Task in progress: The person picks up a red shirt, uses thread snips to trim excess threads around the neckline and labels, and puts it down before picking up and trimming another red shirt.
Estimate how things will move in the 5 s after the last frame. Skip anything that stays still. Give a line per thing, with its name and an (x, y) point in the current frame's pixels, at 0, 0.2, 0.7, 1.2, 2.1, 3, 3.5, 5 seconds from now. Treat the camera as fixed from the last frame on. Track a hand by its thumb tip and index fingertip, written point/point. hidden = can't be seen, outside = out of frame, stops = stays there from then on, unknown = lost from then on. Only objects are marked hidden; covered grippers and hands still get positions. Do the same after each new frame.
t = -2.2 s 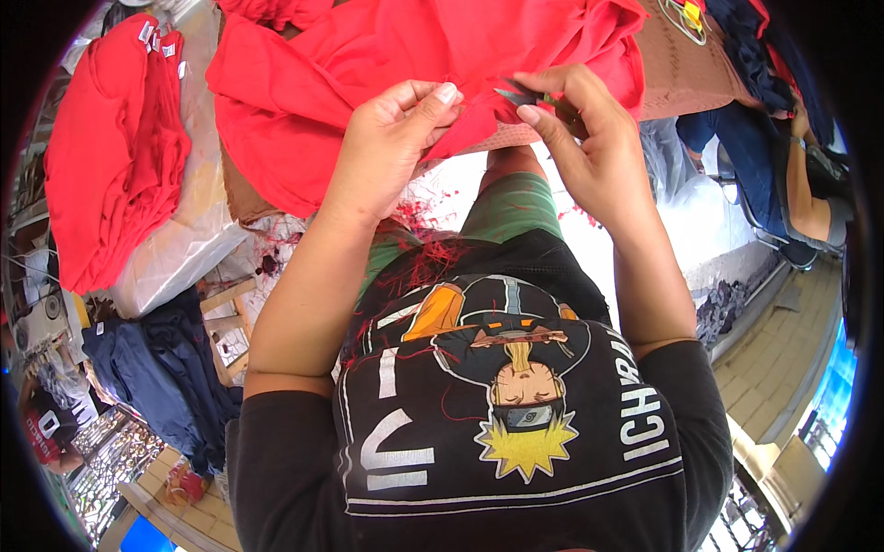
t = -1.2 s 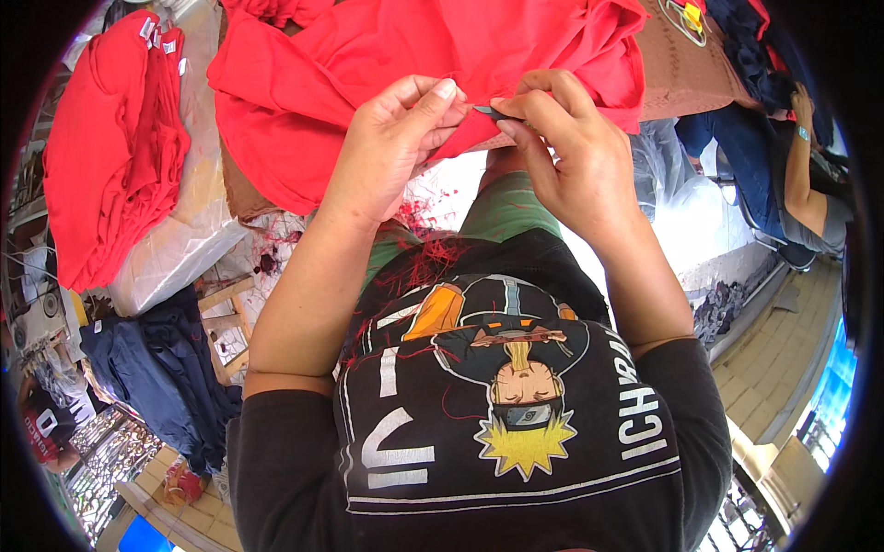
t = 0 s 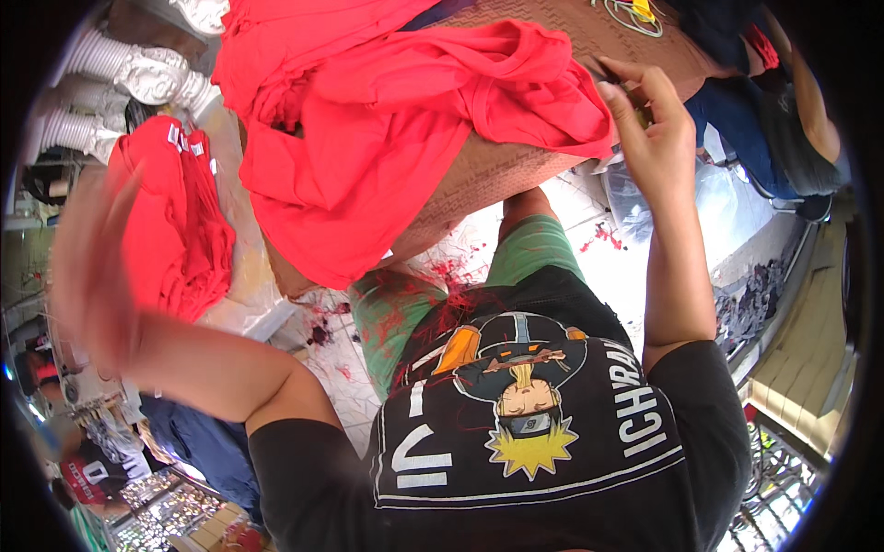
red shirt: (394, 138) (394, 138) (416, 92) (330, 42) (386, 149) (291, 142) (325, 77) (67, 217)
thread snips: (619, 86) (644, 70) (625, 142) outside (560, 39) (585, 33) stops
left hand: (131, 187)/(141, 122) outside (544, 74)/(513, 29) unknown
right hand: (603, 89)/(610, 68) (630, 67)/(636, 49) (615, 134)/(625, 142) outside (555, 44)/(560, 33) (446, 137)/(440, 123) outside unknown

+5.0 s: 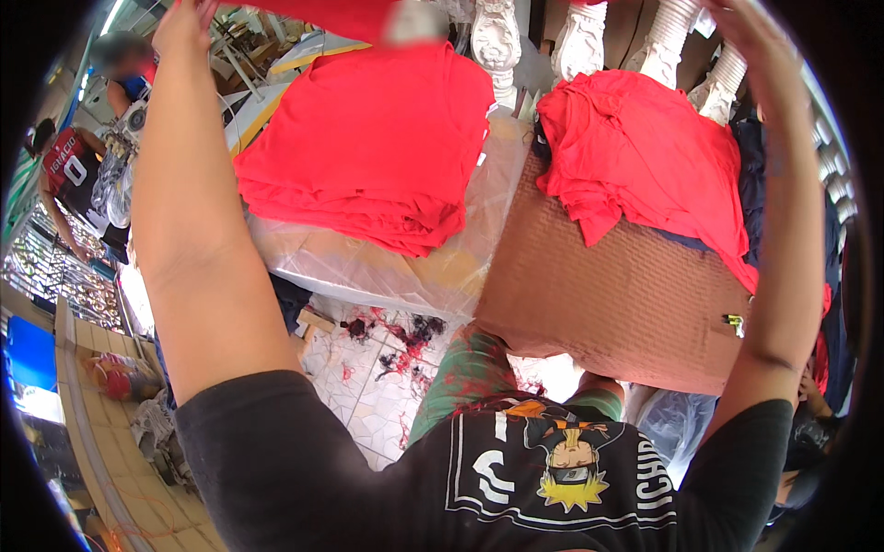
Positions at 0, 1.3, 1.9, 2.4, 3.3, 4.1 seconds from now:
red shirt: (338, 14) (434, 140) stops
red shirt: (646, 152) (646, 152) (671, 186) (657, 257) (681, 267) (645, 253)
left hand: outside (617, 218)/(588, 219) (673, 174)/(664, 165) (622, 287)/(619, 266) (687, 260)/(694, 243) (674, 71)/(662, 79)

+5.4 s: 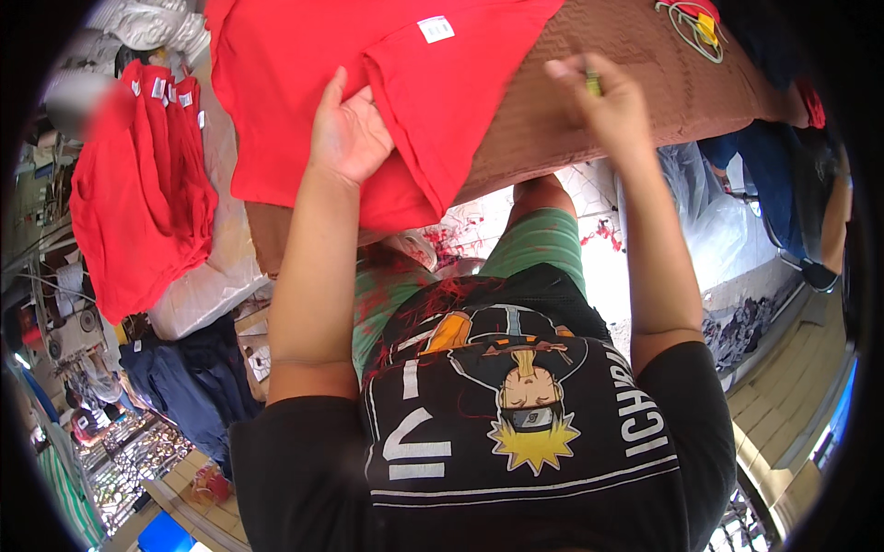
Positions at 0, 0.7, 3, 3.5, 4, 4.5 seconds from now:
red shirt: (380, 83) (389, 92) (394, 124) (396, 126) (388, 116) (385, 116)
thread snips: (591, 79) (634, 166) (515, 168) (494, 172) (518, 156) (503, 154)
left hand: (345, 65)/(405, 66) (308, 110)/(312, 91) (464, 185)/(464, 173) (466, 185)/(468, 175) (430, 163)/(434, 155) (467, 163)/(464, 148)
right hand: (546, 70)/(551, 73) (608, 160)/(605, 132) (512, 176)/(505, 156) (503, 182)/(498, 161) (514, 164)/(512, 144) (498, 157)/(494, 145)

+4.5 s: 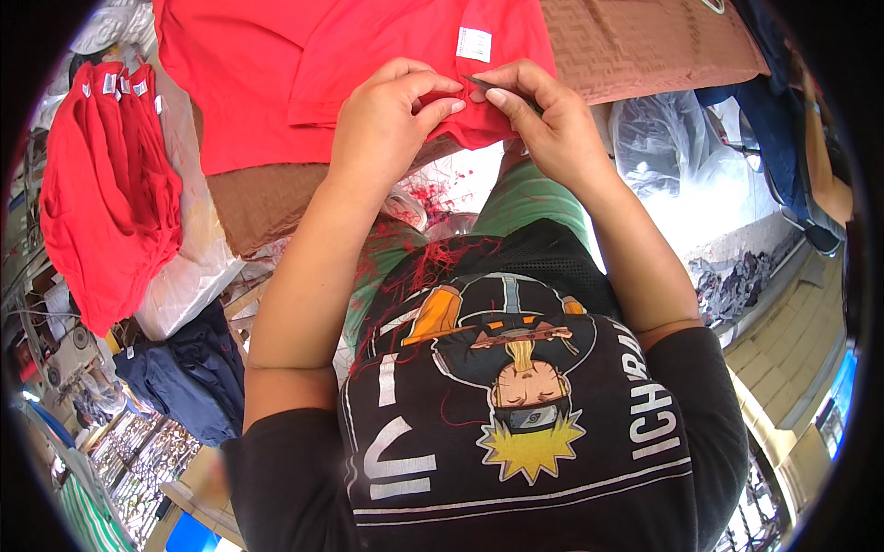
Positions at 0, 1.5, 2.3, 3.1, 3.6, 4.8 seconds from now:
red shirt: (352, 58) (364, 36) (348, 51) (329, 64) stops
thread snips: (497, 90) (523, 134) (570, 87) (502, 75) (494, 76) (485, 76)
left hand: (454, 105)/(449, 88) (387, 107)/(402, 84) (485, 61)/(478, 36) (456, 27)/(458, 25) (457, 27)/(462, 26) (441, 15)/(446, 19)
right hand: (491, 95)/(484, 82) (530, 129)/(518, 100) (533, 75)/(535, 78) (498, 80)/(496, 68) (499, 81)/(497, 71) (489, 86)/(490, 74)

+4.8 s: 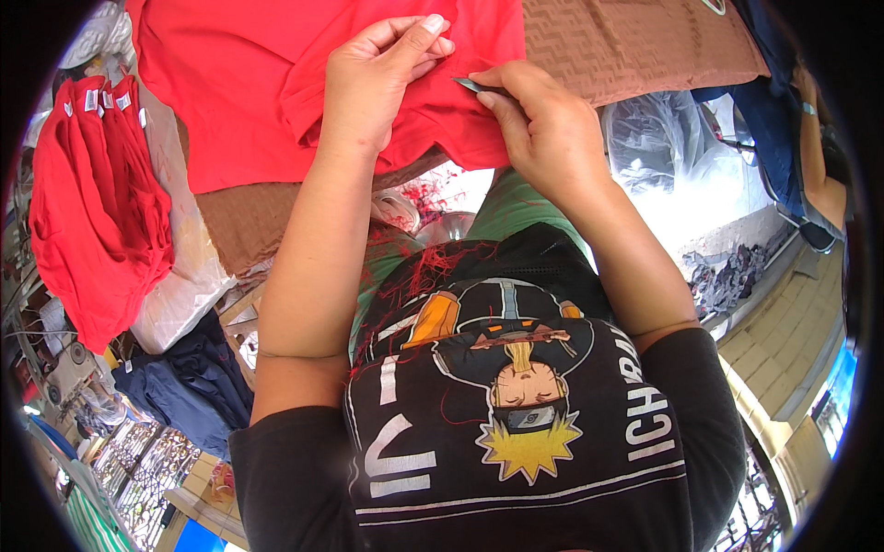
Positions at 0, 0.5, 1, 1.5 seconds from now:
red shirt: (311, 76) (278, 81) (308, 79) (322, 52)
thread snips: (482, 88) (503, 67) (551, 60) (531, 71)
left hand: (436, 22)/(440, 26) (426, 58)/(436, 53) (486, 107)/(444, 95) (405, 187)/(404, 170)
right hand: (486, 99)/(487, 85) (512, 76)/(512, 59) (535, 64)/(538, 42) (524, 76)/(527, 54)

